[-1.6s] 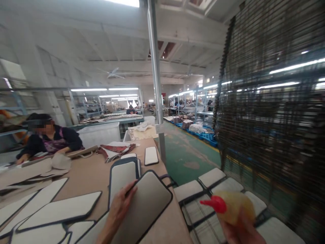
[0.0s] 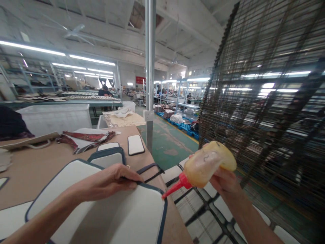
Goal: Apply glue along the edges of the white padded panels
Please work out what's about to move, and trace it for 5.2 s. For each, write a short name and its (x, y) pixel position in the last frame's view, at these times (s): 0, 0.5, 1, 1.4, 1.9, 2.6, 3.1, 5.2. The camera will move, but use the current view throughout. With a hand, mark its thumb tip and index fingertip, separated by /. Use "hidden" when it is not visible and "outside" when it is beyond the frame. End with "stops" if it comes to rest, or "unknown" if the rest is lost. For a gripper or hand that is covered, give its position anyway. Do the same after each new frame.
glue bottle with red nozzle: (206, 166) (209, 174) (212, 182) (215, 187) (216, 189) (216, 181) (204, 172) (201, 196)
white padded panel with dark trim: (102, 211) (102, 227) (107, 237) (105, 243) (104, 238) (124, 213) (133, 206) (127, 207)
left hand: (138, 186)/(144, 189) (140, 187)/(142, 195) (140, 187)/(142, 195) (140, 186)/(140, 193) (136, 182)/(140, 183) (132, 175)/(134, 172) (132, 180)/(131, 183) (131, 159)/(130, 161)
right hand: (212, 166)/(202, 148) (216, 174)/(211, 148) (219, 182)/(210, 159) (223, 188)/(212, 162) (223, 190)/(216, 165) (222, 182)/(225, 168) (208, 172)/(212, 162) (209, 197)/(206, 183)

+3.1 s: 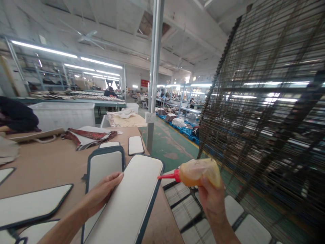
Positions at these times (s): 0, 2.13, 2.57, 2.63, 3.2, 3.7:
glue bottle with red nozzle: (198, 174) (192, 195) (193, 198) (193, 198) (194, 198) (199, 198)
white padded panel with dark trim: (128, 202) (123, 203) (122, 196) (122, 195) (122, 185) (123, 175)
left hand: (129, 177)/(128, 180) (130, 157)/(129, 159) (129, 152)/(126, 153) (128, 152)/(126, 153) (123, 149)/(122, 149) (112, 145)/(115, 147)
right hand: (202, 174)/(207, 164) (199, 196)/(198, 183) (200, 200)/(198, 186) (200, 199)/(198, 184) (199, 199)/(199, 179) (203, 200)/(209, 182)

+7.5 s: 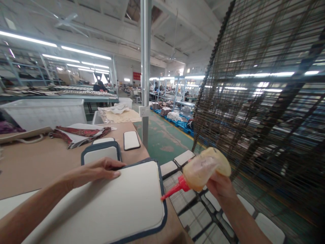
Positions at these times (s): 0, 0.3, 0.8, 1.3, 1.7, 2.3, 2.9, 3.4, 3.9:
glue bottle with red nozzle: (204, 169) (205, 171) (207, 172) (204, 170) (198, 168) (190, 167) (186, 172) (185, 177) (184, 182)
white padded panel with dark trim: (109, 207) (109, 206) (111, 199) (122, 194) (125, 190) (127, 188) (125, 189) (125, 189) (127, 186)
left hand: (124, 175)/(135, 172) (122, 174)/(132, 171) (121, 172)/(130, 168) (124, 172)/(132, 169) (126, 170)/(134, 167) (129, 166)/(133, 166) (132, 161)/(133, 162) (134, 154)/(134, 156) (133, 150)/(133, 153)
right hand: (209, 169)/(204, 150) (211, 172)/(204, 151) (212, 171)/(215, 154) (207, 169)/(213, 159) (201, 167)/(207, 159) (193, 167)/(199, 157) (190, 172)/(196, 160) (189, 176)/(194, 163) (187, 183)/(193, 168)

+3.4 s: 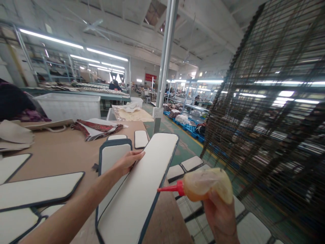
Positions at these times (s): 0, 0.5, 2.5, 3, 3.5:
glue bottle with red nozzle: (205, 186) (204, 191) (184, 195) (182, 188) (180, 181)
white padded panel with dark trim: (140, 188) (141, 185) (148, 178) (146, 180) (139, 182)
left hand: (150, 154)/(149, 156) (149, 150)/(148, 153) (150, 158)/(150, 149) (145, 161)/(150, 152) (140, 160)/(144, 154)
right hand: (211, 186)/(215, 173) (209, 192)/(213, 177) (188, 204)/(193, 184) unknown

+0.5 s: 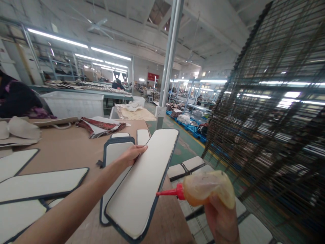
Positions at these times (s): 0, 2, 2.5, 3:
glue bottle with red nozzle: (206, 188) (186, 192) (184, 185) (182, 179)
white padded panel with dark trim: (144, 181) (151, 175) (149, 177) (143, 179)
left hand: (152, 148)/(151, 150) (154, 156)/(153, 147) (148, 158)/(154, 150) (143, 157)/(147, 151)
right hand: (211, 190)/(216, 175) (190, 200)/(195, 182) unknown

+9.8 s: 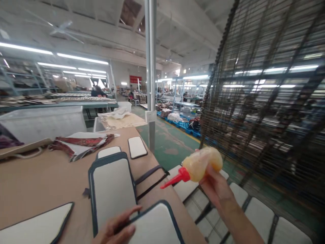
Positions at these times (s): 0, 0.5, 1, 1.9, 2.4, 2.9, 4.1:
glue bottle with red nozzle: (200, 165) (206, 169) (222, 165) (207, 172) (203, 170) (193, 159) (208, 170)
white padded panel with dark trim: (150, 230) (148, 236) (146, 242) (127, 234) (110, 235) (107, 226) outside
right hand: (208, 162)/(202, 150) (216, 170)/(206, 145) (237, 164)/(220, 144) (217, 171)/(208, 160) (213, 171)/(205, 157) (202, 157)/(193, 146) (220, 170)/(199, 151)

